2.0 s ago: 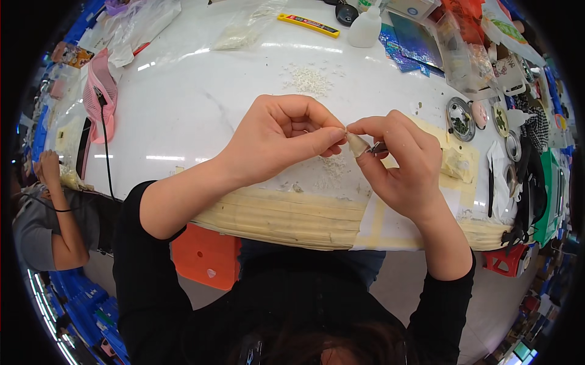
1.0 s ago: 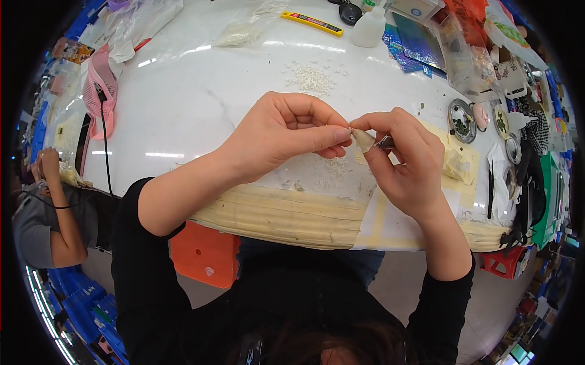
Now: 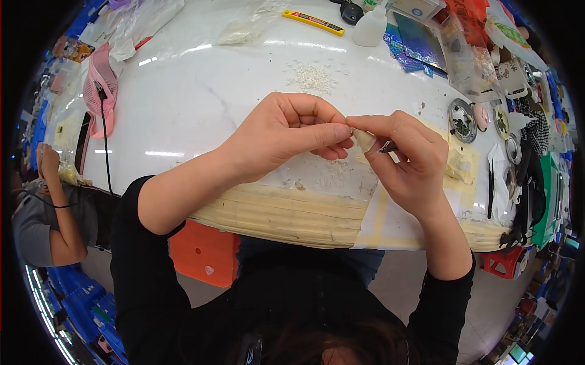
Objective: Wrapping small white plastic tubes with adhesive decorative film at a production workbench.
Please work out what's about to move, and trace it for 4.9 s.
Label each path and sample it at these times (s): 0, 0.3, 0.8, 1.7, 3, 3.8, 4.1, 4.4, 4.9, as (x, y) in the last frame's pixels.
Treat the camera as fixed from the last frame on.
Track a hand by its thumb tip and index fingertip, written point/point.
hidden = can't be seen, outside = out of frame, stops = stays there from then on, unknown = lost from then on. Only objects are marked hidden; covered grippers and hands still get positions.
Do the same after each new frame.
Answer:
small metal craft knife: (388, 147) (390, 147) (379, 155) (394, 145) (386, 143) (384, 152) (387, 151) stops
left hand: (343, 131)/(346, 134) (343, 128)/(345, 133) (341, 134)/(348, 128) (340, 121)/(351, 123) (341, 127)/(344, 134) (340, 127)/(344, 135) (342, 128)/(346, 136) (342, 127)/(343, 139) (340, 127)/(341, 141)
right hand: (374, 144)/(355, 121) (376, 140)/(358, 123) (368, 147)/(362, 126) (373, 140)/(362, 119) (368, 142)/(362, 129) (363, 146)/(363, 130) (371, 143)/(363, 127) (373, 147)/(361, 128) (374, 148)/(359, 131)

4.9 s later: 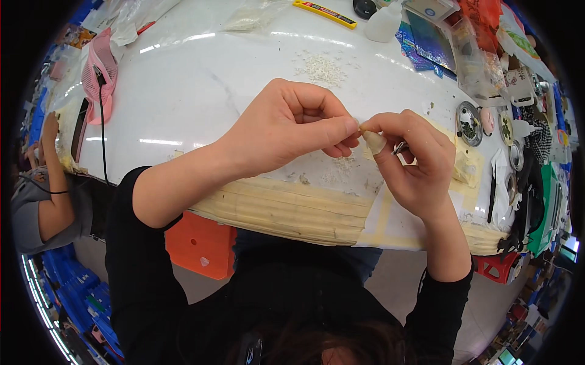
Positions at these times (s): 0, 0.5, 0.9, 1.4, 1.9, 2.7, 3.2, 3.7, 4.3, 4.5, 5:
small metal craft knife: (400, 148) (405, 142) (402, 143) (409, 139) (382, 129) (378, 131) (377, 134) (380, 131) (401, 136) (403, 136) (408, 132)
tiny white plastic tube: (360, 128) (362, 125) (362, 124) (363, 123) (361, 130) (362, 132) (361, 136) (361, 129) (357, 113) (360, 107) (364, 120)
left hand: (352, 121)/(351, 135) (353, 120)/(354, 134) (353, 120)/(355, 129) (350, 124)/(358, 123) (341, 133)/(354, 126) (337, 135)/(354, 127) (336, 134)/(354, 128) (350, 129)/(351, 133) (347, 113)/(355, 116) (343, 106)/(357, 110) (348, 116)/(361, 123)
right hand: (382, 145)/(370, 127) (380, 142)/(374, 127) (381, 141)/(373, 124) (379, 137)/(373, 119) (365, 133)/(381, 125) (369, 134)/(382, 135) (371, 139)/(382, 140) (367, 136)/(383, 135) (387, 132)/(373, 107) (390, 132)/(375, 106) (374, 126)/(374, 119)

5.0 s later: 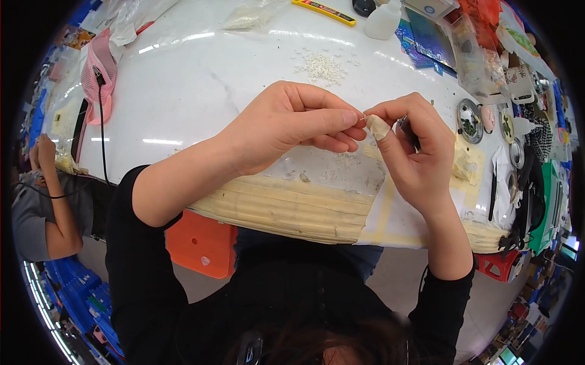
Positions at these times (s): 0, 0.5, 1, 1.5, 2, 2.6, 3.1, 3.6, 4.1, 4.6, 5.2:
small metal craft knife: (408, 129) (402, 140) (407, 136) (406, 136) (401, 142) (382, 123) (379, 126) (376, 129) (374, 130) (381, 124) (382, 122)
tiny white plastic tube: (364, 118) (364, 127) (360, 111) (361, 112) (361, 118) (363, 120) (365, 128) (364, 129) (363, 129) (335, 78) hidden
left hand: (348, 114)/(360, 120) (352, 123)/(356, 129) (348, 104)/(360, 116) (348, 107)/(358, 120) (349, 114)/(357, 124) (343, 123)/(358, 116) (340, 126)/(360, 120) (336, 126)/(361, 122) (338, 124)/(358, 120) (328, 83)/(324, 84) (329, 147)/(328, 137)
right hand: (374, 123)/(374, 116) (385, 137)/(369, 120) (380, 132)/(370, 109) (380, 133)/(371, 112) (377, 131)/(366, 114) (355, 138)/(380, 123) (361, 131)/(381, 128) (367, 130)/(378, 130) (368, 132)/(378, 133) (362, 130)/(387, 129) (367, 126)/(385, 125)

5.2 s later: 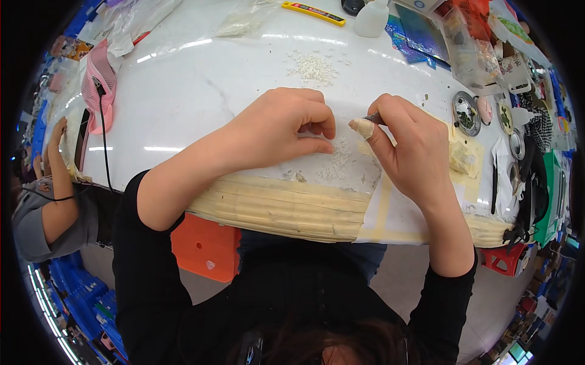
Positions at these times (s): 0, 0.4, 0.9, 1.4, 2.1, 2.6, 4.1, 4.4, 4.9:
small metal craft knife: (376, 119) (376, 118) (393, 131) (396, 123) (400, 106) (433, 127) hidden (461, 355) (467, 329)
tiny white plastic tube: hidden (332, 140) (349, 118) (356, 121) (339, 134) (336, 145) (345, 122) (366, 135) (400, 127)
left hand: (324, 146)/(323, 137) (323, 142)/(323, 132) (346, 111)/(344, 125) (345, 121)/(355, 119) (330, 137)/(335, 129) (324, 144)/(324, 139) (335, 124)/(339, 121) (356, 131)/(359, 128) (392, 126)/(387, 118)
right hand: (360, 124)/(379, 122) (357, 124)/(378, 120) (370, 132)/(363, 119) (364, 129)/(367, 118) (379, 106)/(384, 106) (415, 96)/(406, 100) unknown

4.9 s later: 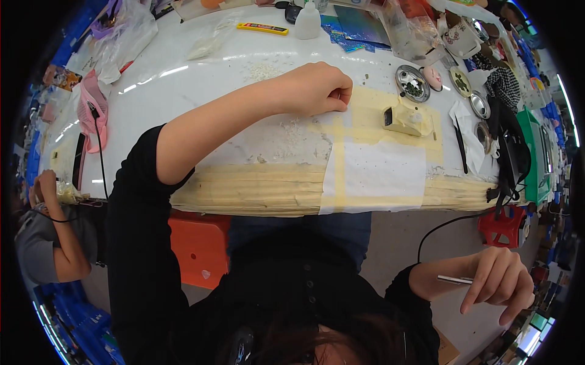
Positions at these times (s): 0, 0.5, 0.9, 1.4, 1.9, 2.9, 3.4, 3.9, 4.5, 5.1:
small metal craft knife: (460, 280) (349, 89) (336, 83) (336, 98) (332, 99) (318, 99) stops
tiny white plastic tube: (347, 108) (303, 78) (297, 93) (297, 100) stops
left hand: (340, 108)/(334, 103) (297, 85)/(299, 81) (289, 100)/(294, 91) (291, 105)/(287, 77) (290, 109)/(289, 80) (284, 106)/(290, 98) stops
right hand: (516, 296)/(497, 317) (326, 95)/(338, 96) (311, 83)/(313, 85) (311, 106)/(304, 96) (308, 108)/(304, 96) (302, 113)/(320, 97) (310, 110)/(325, 101) (314, 110)/(325, 102) (319, 108)/(326, 102) (309, 109)/(326, 102)

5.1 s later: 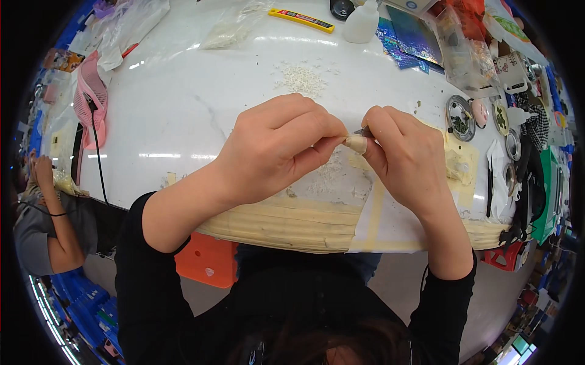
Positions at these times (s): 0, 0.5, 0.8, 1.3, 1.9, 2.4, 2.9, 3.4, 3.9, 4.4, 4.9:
small metal craft knife: (366, 132) (381, 135) (387, 137) (397, 142) (396, 135) (388, 134) (381, 144) (382, 139) (366, 131) (359, 138) (357, 139)
tiny white plastic tube: (347, 136) (347, 128) (347, 129) (348, 127) (342, 126) (338, 121) (342, 131) (341, 131) (340, 133) (340, 138) (340, 140)
left hand: (324, 135)/(339, 132) (323, 132)/(337, 123) (322, 135)/(337, 125) (322, 130)/(336, 123) (327, 136)/(329, 129) (329, 128)/(327, 127) unknown
right hand: (353, 137)/(376, 135) (358, 145)/(359, 130) (362, 141)/(358, 130) (370, 141)/(357, 126) (369, 138)/(360, 119) (365, 137)/(360, 119) (366, 144)/(357, 132) (364, 146)/(354, 131) (347, 148)/(366, 133) (354, 141)/(372, 139) (359, 143)/(371, 142)

